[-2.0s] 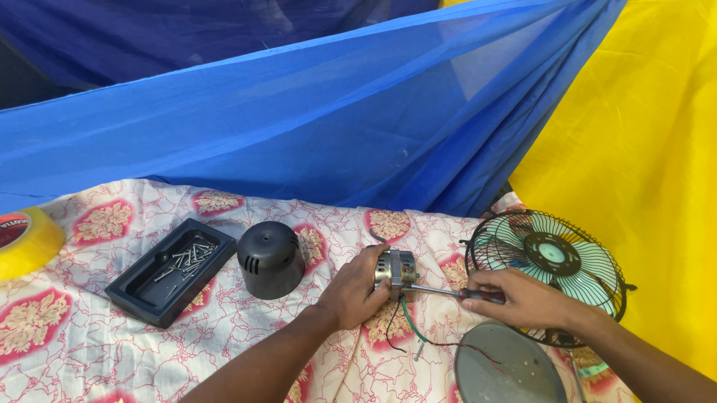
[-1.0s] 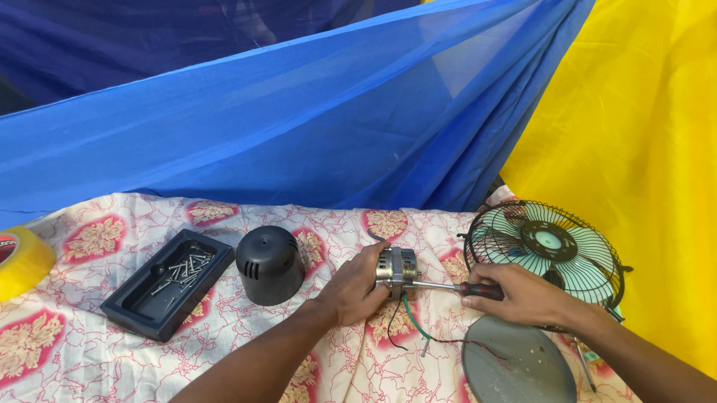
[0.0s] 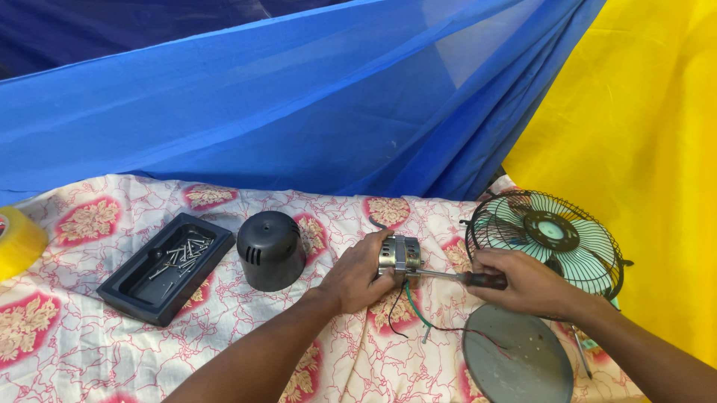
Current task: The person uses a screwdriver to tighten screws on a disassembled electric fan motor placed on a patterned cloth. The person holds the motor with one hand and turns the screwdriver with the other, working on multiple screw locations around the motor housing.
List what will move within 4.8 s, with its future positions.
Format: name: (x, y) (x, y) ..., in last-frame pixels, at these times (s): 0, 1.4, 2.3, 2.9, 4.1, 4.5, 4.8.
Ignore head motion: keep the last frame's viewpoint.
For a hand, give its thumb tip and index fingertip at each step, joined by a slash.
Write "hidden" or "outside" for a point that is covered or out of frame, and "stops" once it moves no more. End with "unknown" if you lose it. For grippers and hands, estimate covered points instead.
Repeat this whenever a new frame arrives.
right hand: (473, 294)/(487, 279) (474, 288)/(481, 277) (472, 289)/(481, 269) (480, 278)/(480, 266) (487, 286)/(497, 271) (478, 270)/(485, 273) (475, 280)/(482, 270)

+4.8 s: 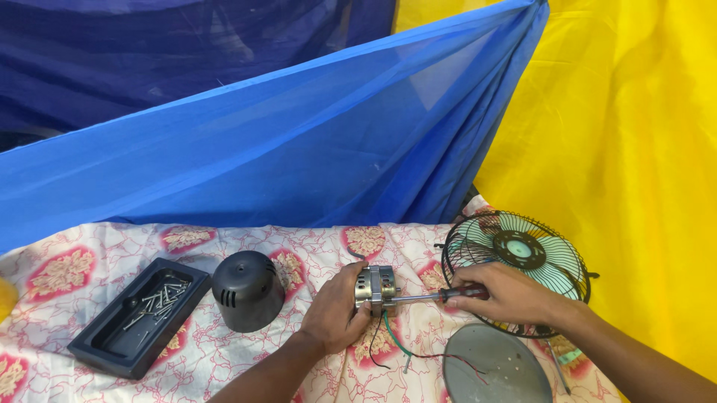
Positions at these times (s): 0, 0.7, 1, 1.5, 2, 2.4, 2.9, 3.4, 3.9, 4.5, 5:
right hand: (452, 307)/(459, 295) (448, 305)/(451, 293) (448, 317)/(464, 294) (453, 318)/(464, 300) (454, 310)/(460, 296) (446, 317)/(461, 296) (450, 312)/(465, 298) (451, 297)/(461, 298) (441, 312)/(458, 289) (448, 309)/(456, 291) (448, 312)/(446, 303)

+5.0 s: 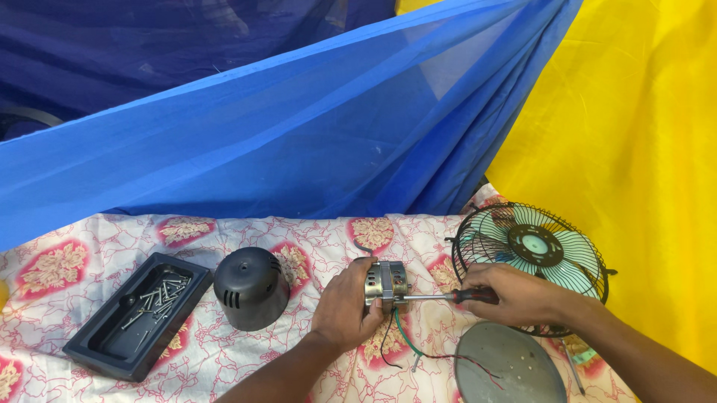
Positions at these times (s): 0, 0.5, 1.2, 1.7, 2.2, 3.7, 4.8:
right hand: (463, 313)/(461, 303) (455, 314)/(468, 291) (461, 311)/(478, 290) (466, 301)/(463, 296) (459, 314)/(475, 291) (458, 312)/(475, 291) (458, 316)/(467, 302)

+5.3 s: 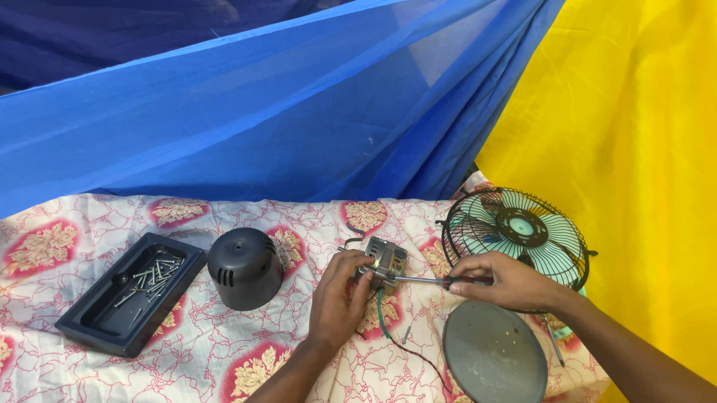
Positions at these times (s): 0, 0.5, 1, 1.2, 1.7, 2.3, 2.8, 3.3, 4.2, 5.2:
screwdriver with red and black handle: (437, 281) (447, 267) (439, 291) (450, 284) (453, 281) (453, 282) (449, 288) stops
left hand: (366, 276)/(368, 261) (368, 280)/(371, 268) (372, 283)/(367, 274) stops
right hand: (450, 290)/(447, 291) (474, 261)/(470, 243) (454, 281)/(451, 278) (468, 249)/(472, 271) (493, 271)/(469, 277) (477, 274)/(468, 278) (476, 281)/(468, 289) (479, 271)/(474, 289) (481, 276)/(473, 288) (475, 274)/(474, 291)

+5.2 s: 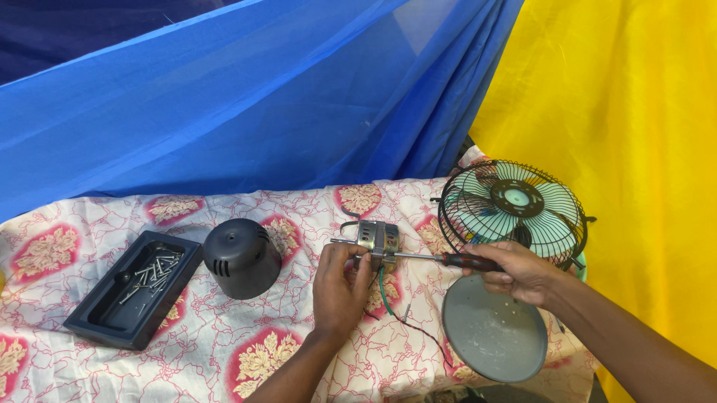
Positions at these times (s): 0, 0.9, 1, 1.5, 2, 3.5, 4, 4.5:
screwdriver with red and black handle: (445, 259) (445, 261) (445, 261) (443, 259) (444, 259) (392, 261) (393, 259) (406, 266)
metal fan motor with wires: (378, 241) (377, 240) (377, 240) (375, 236) (376, 233) (370, 242) (377, 240) (409, 234)
left hand: (367, 257)/(361, 251) (366, 258)/(360, 250) (368, 259)/(360, 250) (379, 259)/(358, 251) (366, 262)/(363, 248) (368, 259)/(361, 256) (369, 262)/(362, 260) (386, 265)/(382, 256)
right hand: (470, 245)/(470, 262) (472, 247)/(472, 262) (472, 247)/(471, 264) (468, 248)/(463, 264) (462, 260)/(471, 281) (391, 273)/(394, 254) (396, 272)/(391, 253) (406, 275)/(417, 258)

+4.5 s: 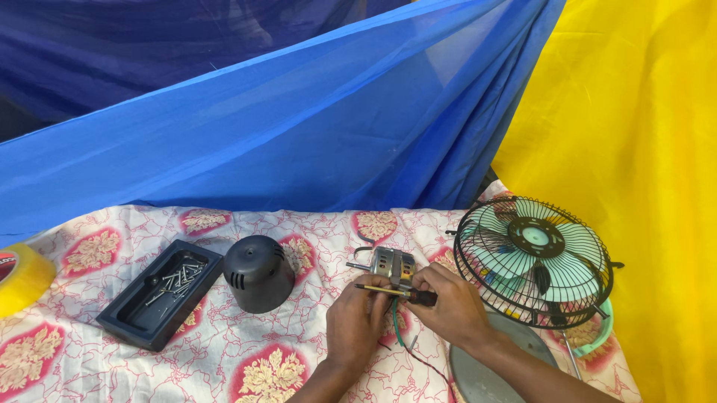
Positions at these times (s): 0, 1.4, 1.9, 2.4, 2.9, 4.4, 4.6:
screwdriver with red and black handle: (407, 294) (366, 259) (349, 257) (363, 254) (376, 254) (290, 289) (308, 287)
metal fan motor with wires: (392, 268) (362, 278) stops
long silver screw: hidden hidden (342, 255) (354, 255) hidden (167, 280) hidden
left hand: (385, 292)/(381, 282) (354, 259)/(356, 250) (328, 259)/(335, 248) (344, 262)/(351, 250) (350, 266)/(360, 252) (172, 286)/(169, 273) (165, 269)/(165, 257)
right hand: (406, 304)/(419, 288) (366, 280)/(370, 271) (339, 272)/(349, 281) (353, 267)/(358, 277) (361, 267)/(362, 282) (282, 308)/(304, 325) (299, 302)/(316, 316)

